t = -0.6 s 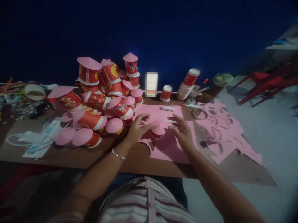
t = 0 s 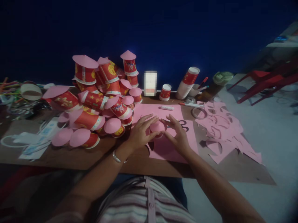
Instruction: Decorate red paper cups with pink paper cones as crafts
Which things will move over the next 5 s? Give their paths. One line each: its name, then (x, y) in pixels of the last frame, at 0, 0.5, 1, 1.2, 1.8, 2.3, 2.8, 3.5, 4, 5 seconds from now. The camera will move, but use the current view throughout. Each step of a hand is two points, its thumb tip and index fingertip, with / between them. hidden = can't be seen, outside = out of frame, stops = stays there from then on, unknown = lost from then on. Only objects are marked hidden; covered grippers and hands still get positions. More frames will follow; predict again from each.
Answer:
left hand: (159, 132)/(159, 118) (159, 132)/(158, 119) (153, 122)/(152, 118) (155, 124)/(152, 119) (158, 119)/(155, 118) (156, 121)/(154, 120) (156, 129)/(153, 123) (157, 131)/(154, 123) (155, 125)/(152, 123) (159, 120)/(157, 118)

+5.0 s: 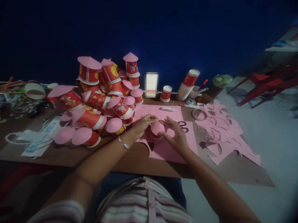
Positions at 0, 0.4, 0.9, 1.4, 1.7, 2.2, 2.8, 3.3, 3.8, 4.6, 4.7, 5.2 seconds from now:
left hand: (159, 120)/(157, 119) (160, 120)/(160, 118) (155, 119)/(153, 119) (155, 124)/(155, 120) (157, 129)/(156, 120) stops
right hand: (159, 132)/(165, 116) (159, 132)/(165, 116) (159, 132)/(165, 117) (159, 132)/(165, 117) (159, 132)/(165, 116) (166, 127)/(170, 115) (162, 130)/(163, 118) (164, 128)/(162, 120) (165, 125)/(163, 120) (164, 131)/(172, 115) (160, 134)/(169, 116) (158, 135)/(166, 118)

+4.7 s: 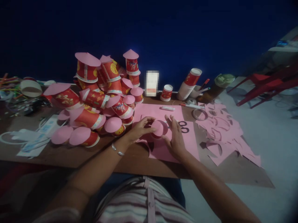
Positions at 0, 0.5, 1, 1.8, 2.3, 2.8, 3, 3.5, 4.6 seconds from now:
red paper cup with pink cone top: (157, 129) (157, 129) (158, 130) (157, 129) (157, 129) (157, 129) (157, 129) (157, 130) (151, 120)
left hand: (157, 130)/(155, 120) (157, 130)/(155, 120) (155, 123)/(155, 119) (158, 131)/(156, 120) (158, 132)/(157, 120) (159, 134)/(158, 121) (159, 134)/(158, 121) (156, 127)/(156, 119) (157, 128)/(147, 115)
right hand: (161, 135)/(171, 117) (158, 136)/(167, 119) (161, 133)/(171, 116) (161, 133)/(168, 117) (160, 133)/(167, 117) (160, 133)/(166, 118) (161, 133)/(166, 118) (162, 133)/(168, 117) (166, 128)/(167, 118)

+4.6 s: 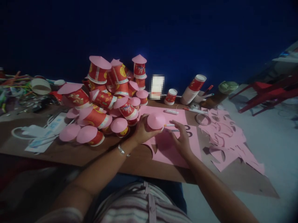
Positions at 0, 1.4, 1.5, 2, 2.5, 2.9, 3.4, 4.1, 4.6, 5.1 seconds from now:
red paper cup with pink cone top: (156, 123) (148, 105) (148, 105) (148, 106) (147, 106) (147, 106) (147, 106) (151, 106) (146, 94) (116, 88)
left hand: (161, 130)/(153, 118) (163, 138)/(153, 142) (162, 137)/(153, 141) (162, 137)/(153, 140) (161, 134)/(152, 139) (154, 126)/(152, 128) (155, 128)/(153, 129) (155, 129)/(153, 130) stops
right hand: (170, 131)/(172, 122) (146, 112)/(151, 102) (146, 112)/(151, 102) (146, 113)/(150, 104) (157, 115)/(155, 109) (169, 127)/(166, 121) (154, 116)/(156, 107) (149, 113)/(153, 104) (142, 104)/(148, 94) (116, 100)/(122, 89)

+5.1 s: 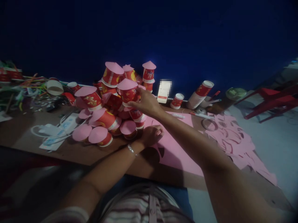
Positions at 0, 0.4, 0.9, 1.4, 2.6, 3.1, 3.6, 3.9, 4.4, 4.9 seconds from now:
red paper cup with pink cone top: (129, 92) (125, 94) (128, 95) (128, 95) (168, 110) (175, 126) (123, 95) (123, 97) (119, 95) (115, 91)
right hand: (128, 103)/(133, 92) (126, 105)/(131, 94) (160, 113)/(161, 106) (174, 131)/(170, 125) (168, 116)/(168, 116) (166, 130)/(166, 129) (165, 131)/(164, 130) (164, 132)/(163, 132) stops

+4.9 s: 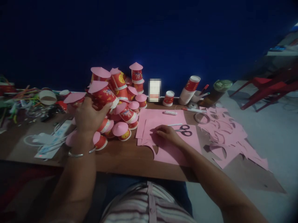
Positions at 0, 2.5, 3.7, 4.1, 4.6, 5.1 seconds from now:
red paper cup with pink cone top: (103, 95) (107, 119) (117, 123) stops
left hand: (109, 104)/(97, 101) (112, 127)/(100, 126) (117, 130)/(106, 128) (146, 146)/(146, 141) (147, 137)/(144, 130) (148, 142)/(145, 133)
right hand: (156, 131)/(155, 131) (156, 132)/(153, 131) (156, 131)/(154, 131) (160, 131)/(157, 129) (179, 133)/(173, 129) (181, 133)/(173, 130)

